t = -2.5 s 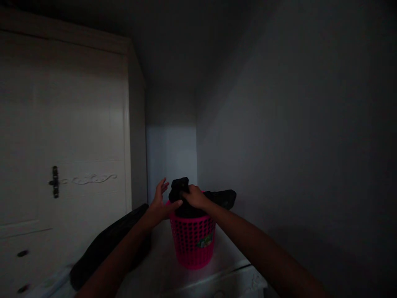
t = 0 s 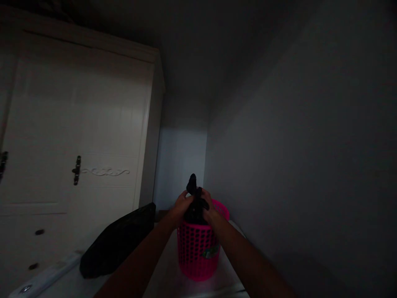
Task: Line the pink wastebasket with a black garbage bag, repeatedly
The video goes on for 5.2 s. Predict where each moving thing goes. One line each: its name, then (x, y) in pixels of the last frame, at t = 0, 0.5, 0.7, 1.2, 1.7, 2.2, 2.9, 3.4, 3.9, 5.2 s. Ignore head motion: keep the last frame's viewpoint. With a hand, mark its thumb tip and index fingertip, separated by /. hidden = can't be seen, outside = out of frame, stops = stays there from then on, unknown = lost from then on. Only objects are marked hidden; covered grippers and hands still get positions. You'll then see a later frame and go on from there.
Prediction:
left hand: (198, 192)/(195, 189) (198, 194)/(195, 198) (195, 191)/(193, 196) (193, 189)/(196, 194) (197, 196)/(198, 194) (192, 196)/(189, 191) (191, 202)/(192, 192) (193, 203)/(192, 196) (193, 202)/(191, 196) (176, 190)/(175, 198)
right hand: (194, 191)/(194, 192) (193, 195)/(189, 197) (186, 216)/(186, 197) (186, 195)/(186, 195) (193, 197)/(193, 195) (194, 194)/(197, 186) (190, 206)/(188, 205) (197, 204)/(193, 197) (196, 207)/(193, 194) (209, 202)/(205, 203)

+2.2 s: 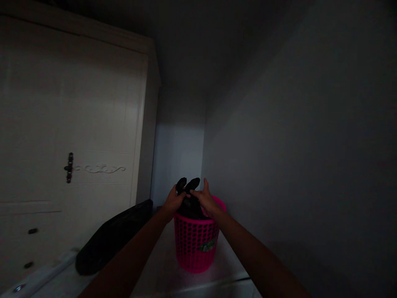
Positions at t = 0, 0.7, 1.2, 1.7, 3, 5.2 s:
black garbage bag: (190, 206) (193, 207) (193, 206) (195, 207) (192, 207) (235, 239)
left hand: (189, 192)/(186, 187) (188, 197)/(189, 188) (191, 199)/(190, 192) (190, 197)/(188, 192) (173, 186)/(172, 194) (128, 236)/(126, 236)
right hand: (191, 190)/(194, 182) (188, 202)/(185, 201) (195, 200)/(190, 193) (193, 203)/(190, 190) (206, 197)/(203, 198) (240, 229)/(246, 223)

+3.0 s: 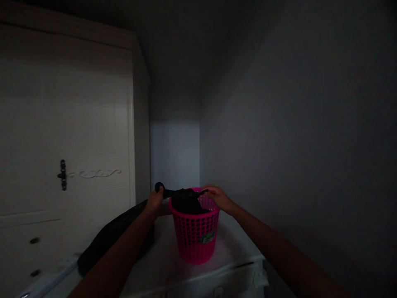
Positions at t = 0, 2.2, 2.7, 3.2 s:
black garbage bag: (187, 203) (233, 229) stops
black garbage bag: (113, 237) (117, 243) (150, 271) (141, 258)
left hand: (169, 184)/(168, 192) (128, 236)/(126, 237) (127, 269)/(127, 259) (160, 242)/(162, 224)
right hand: (202, 192)/(199, 193) (238, 220)/(243, 213) (175, 274)/(163, 257) (157, 289)/(158, 233)

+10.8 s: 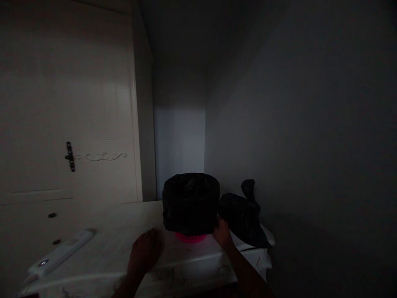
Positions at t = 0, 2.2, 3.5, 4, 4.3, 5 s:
black garbage bag: (191, 204) (191, 204) (191, 204) (191, 204) (191, 204) (192, 190)
left hand: (157, 239)/(157, 232) (156, 239)/(157, 231) (156, 239)/(157, 231) (155, 238)/(159, 232) (150, 204)/(158, 205) (170, 174)/(169, 180)
right hand: (212, 223)/(208, 220) (212, 224)/(207, 220) (212, 223)/(207, 220) (215, 215)/(211, 217) (227, 194)/(218, 196) (209, 162)/(208, 163)

